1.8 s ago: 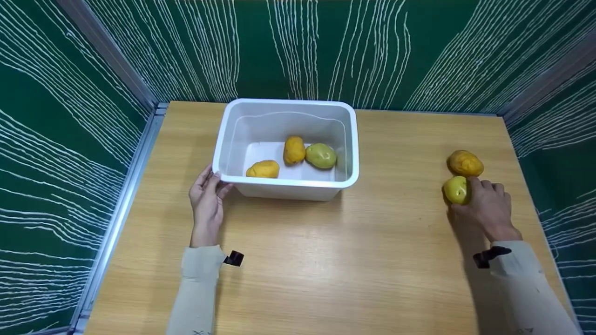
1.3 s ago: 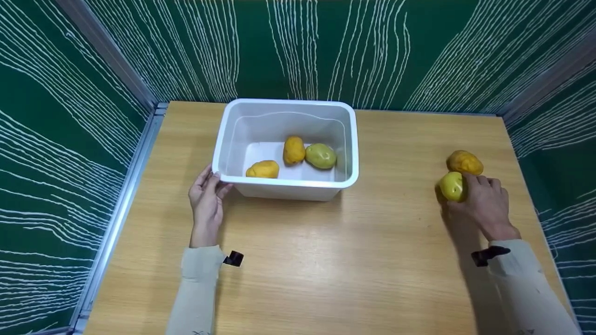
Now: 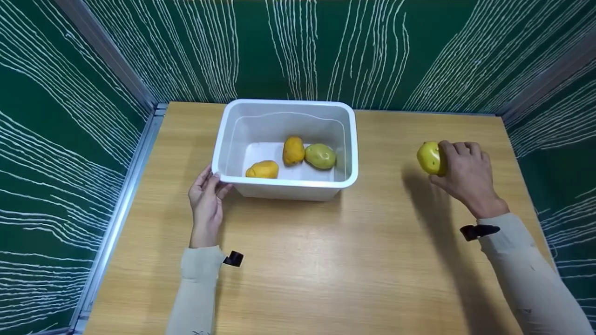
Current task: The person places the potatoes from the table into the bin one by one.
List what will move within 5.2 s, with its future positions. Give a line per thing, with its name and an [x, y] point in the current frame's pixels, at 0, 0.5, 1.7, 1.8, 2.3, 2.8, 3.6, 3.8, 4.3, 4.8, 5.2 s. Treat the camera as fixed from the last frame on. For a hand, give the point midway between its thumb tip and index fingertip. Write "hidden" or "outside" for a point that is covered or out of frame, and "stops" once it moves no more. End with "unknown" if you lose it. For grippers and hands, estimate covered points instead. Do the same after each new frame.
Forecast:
yellow-green potato: [432, 157] [419, 147] [387, 129] [384, 129] [369, 126] [353, 130] [332, 135] [327, 137] [321, 141] [317, 146] [315, 149]
right hand: [448, 160] [435, 150] [403, 131] [400, 130] [384, 127] [366, 130] [346, 138] [342, 139] [335, 144] [333, 146] [329, 151]

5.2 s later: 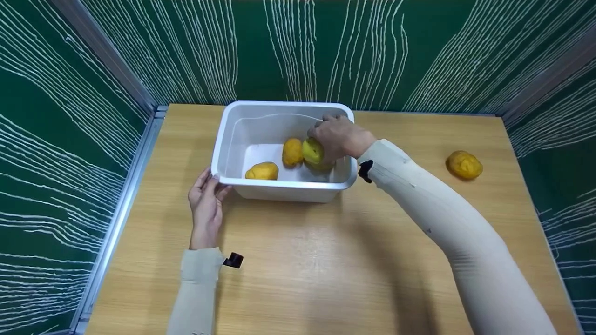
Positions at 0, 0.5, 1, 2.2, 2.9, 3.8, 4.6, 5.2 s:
yellow-green potato: [314, 151] [311, 153] [309, 159] [305, 166] [300, 173] [316, 175] stops
right hand: [328, 152] [325, 154] [328, 158] [314, 160] [302, 159] unknown

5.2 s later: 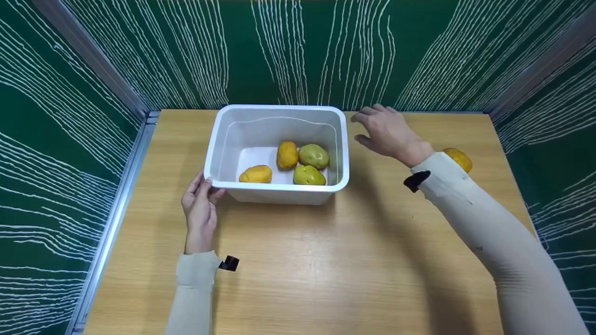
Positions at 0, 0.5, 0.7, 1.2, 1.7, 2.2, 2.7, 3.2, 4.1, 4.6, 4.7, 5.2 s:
round orange-brown potato: [456, 160] [456, 160] [456, 160] [456, 160] [453, 160] [451, 160] [448, 160] [450, 160] [449, 161] [445, 162] [443, 161] [438, 152]
right hand: [366, 128] [395, 135] [403, 138] [422, 148] [435, 156] [451, 157] [460, 161] [466, 161] [466, 163] [462, 165] [461, 164] [452, 155]

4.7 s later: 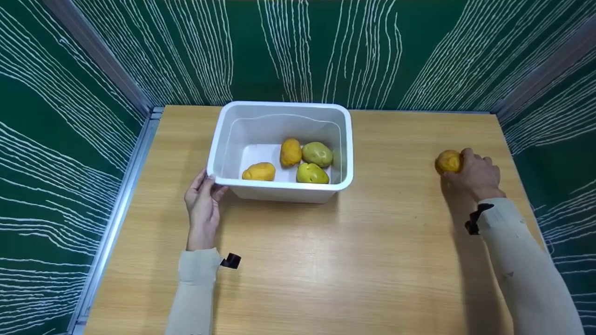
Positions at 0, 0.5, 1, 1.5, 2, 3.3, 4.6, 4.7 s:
round orange-brown potato: [449, 162] [443, 152] [427, 135] [405, 124] [384, 118] [320, 128] [300, 144] [299, 145]
right hand: [466, 165] [457, 155] [442, 137] [422, 127] [400, 119] [334, 130] [314, 145] [314, 145]

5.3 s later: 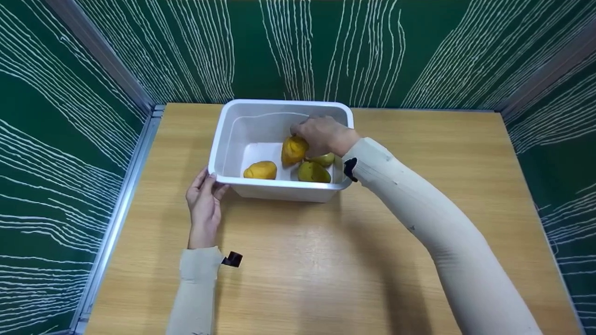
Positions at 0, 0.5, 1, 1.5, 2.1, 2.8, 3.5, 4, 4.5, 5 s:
round orange-brown potato: [295, 148] [291, 154] [288, 160] [287, 164] [289, 171] [293, 178] stops
right hand: [313, 147] [309, 153] [305, 155] [303, 160] [302, 165] [305, 166] [325, 143] [340, 144] [355, 144] [375, 152]

